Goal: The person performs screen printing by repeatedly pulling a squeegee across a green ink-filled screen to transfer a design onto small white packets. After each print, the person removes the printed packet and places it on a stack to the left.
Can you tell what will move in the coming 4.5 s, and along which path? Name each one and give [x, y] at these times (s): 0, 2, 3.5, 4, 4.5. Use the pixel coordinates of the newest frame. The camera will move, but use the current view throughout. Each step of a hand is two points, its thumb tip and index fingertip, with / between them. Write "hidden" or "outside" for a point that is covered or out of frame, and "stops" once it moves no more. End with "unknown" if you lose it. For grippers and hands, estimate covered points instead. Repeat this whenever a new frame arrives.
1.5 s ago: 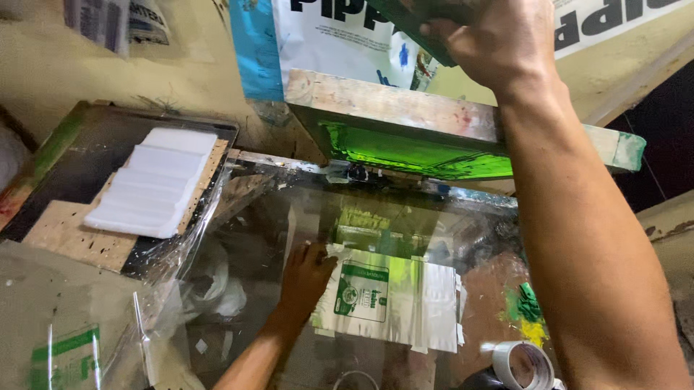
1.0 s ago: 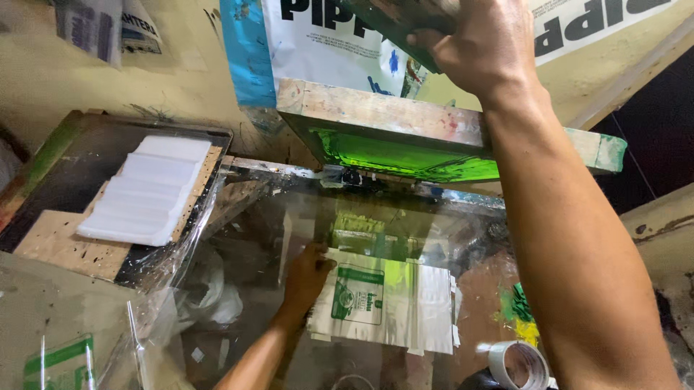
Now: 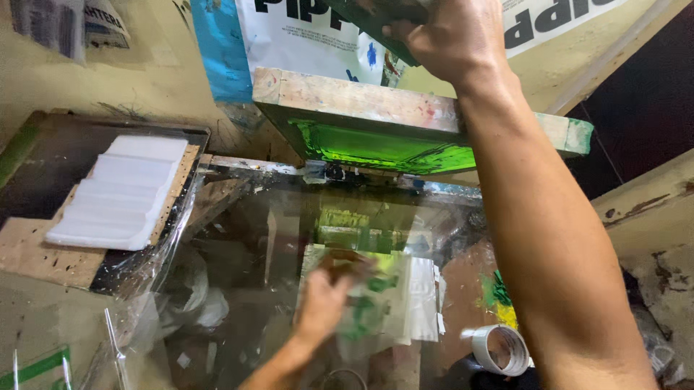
wooden squeegee: [380, 19] hidden [355, 26] stops
clear plastic packet: hidden [243, 266] [368, 293] stops
left hand: [363, 277]/[371, 275] outside [332, 309]/[314, 299] [381, 340]/[383, 315] [391, 335]/[382, 298]

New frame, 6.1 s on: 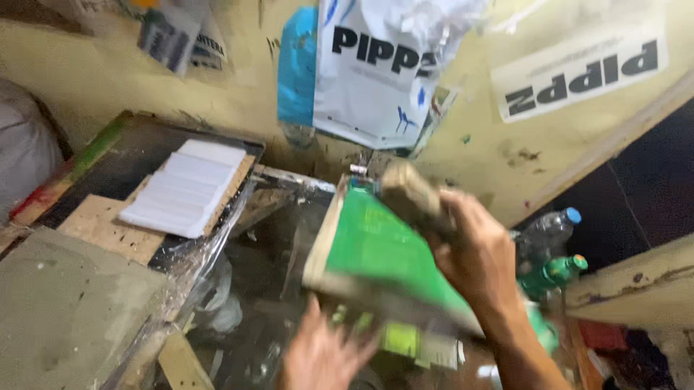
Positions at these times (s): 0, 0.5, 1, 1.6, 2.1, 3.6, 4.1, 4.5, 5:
wooden squeegee: [418, 204] [388, 202] [359, 304] [361, 314] [387, 228] [446, 61] [435, 117] [427, 162] [416, 218]
wooden screen frame with green ink: [401, 255] [394, 266] [389, 275] [388, 279] [392, 272] [425, 164] [425, 164] [425, 164] [394, 267]
clear plastic packet: hidden hidden hidden hidden hidden [301, 306] [75, 347] [64, 349] [46, 341]
right hand: [432, 227]/[441, 197] [403, 218]/[396, 202] [379, 311]/[368, 292] [384, 330]/[369, 308] [400, 250]/[395, 221] [449, 81]/[469, 42] unknown

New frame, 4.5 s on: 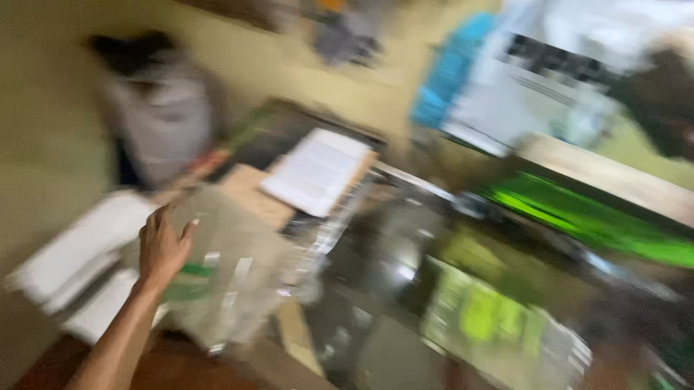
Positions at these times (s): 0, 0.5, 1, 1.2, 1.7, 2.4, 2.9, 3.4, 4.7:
wooden squeegee: [588, 178] [563, 236] [502, 219] [478, 251] [469, 297] [490, 241] [673, 66] [646, 67] [653, 73]
wooden screen frame with green ink: [602, 206] [500, 280] [479, 288] [486, 287] [488, 289] [497, 291] [634, 180] stops
clear plastic packet: hidden hidden hidden hidden hidden hidden [493, 313] [482, 317] [501, 343]
left hand: [192, 231]/[172, 215] [434, 326]/[428, 322] [402, 346]/[379, 358] [404, 345]/[390, 354] [400, 353]/[394, 360] [405, 353]/[403, 363] [452, 258]/[457, 250] [433, 269]/[440, 272] [456, 308]/[456, 277]

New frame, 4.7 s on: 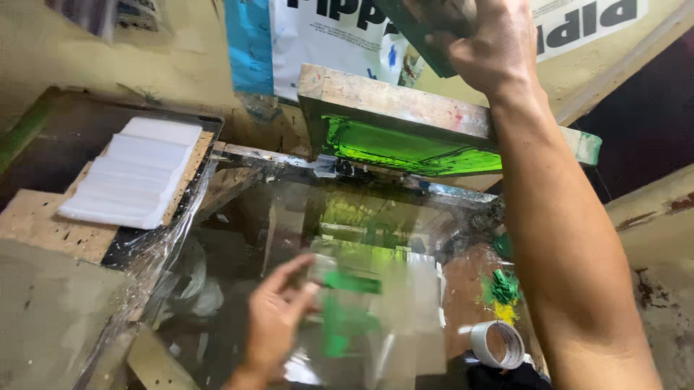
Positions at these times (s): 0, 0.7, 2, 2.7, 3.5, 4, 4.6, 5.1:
wooden squeegee: [428, 27] [431, 34] [427, 14] [412, 21] [402, 28] stops
clear plastic packet: [363, 314] [106, 292] [82, 308] hidden hidden hidden hidden hidden
left hand: [316, 296]/[312, 264] [29, 292]/[7, 277] [222, 309]/[201, 296] [377, 312]/[376, 288] [314, 298]/[311, 288] [382, 316]/[386, 293] [391, 315]/[380, 280] [394, 316]/[381, 278]
right hand: [431, 43]/[464, 1] [432, 50]/outside [430, 48]/[453, 3] [421, 41]/outside [417, 46]/outside [414, 48]/outside [417, 44]/[442, 8] [417, 46]/[445, 4]

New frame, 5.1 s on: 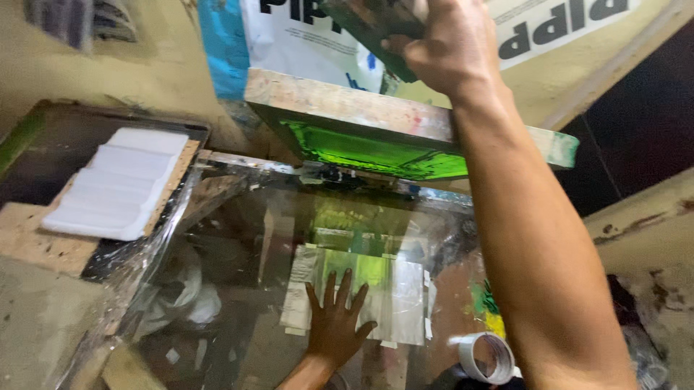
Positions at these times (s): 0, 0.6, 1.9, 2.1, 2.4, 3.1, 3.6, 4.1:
wooden squeegee: [377, 30] [372, 28] [329, 250] [317, 299] [319, 298] [343, 211] [375, 18] [374, 20]
wooden screen frame with green ink: [393, 134] [393, 134] hidden hidden [349, 268] [345, 265] [400, 146] [400, 146]
clear plastic packet: [360, 295] [361, 295] hidden hidden hidden hidden [345, 292] [350, 293]
left hand: [381, 326]/[368, 287] [394, 320]/[388, 276] unknown
right hand: [389, 48]/[416, 4] [389, 51]/outside [345, 265]/[336, 245] [350, 302]/[333, 286] [345, 319]/[330, 289] [358, 233]/[351, 206] [384, 53]/[406, 0] [387, 46]/outside

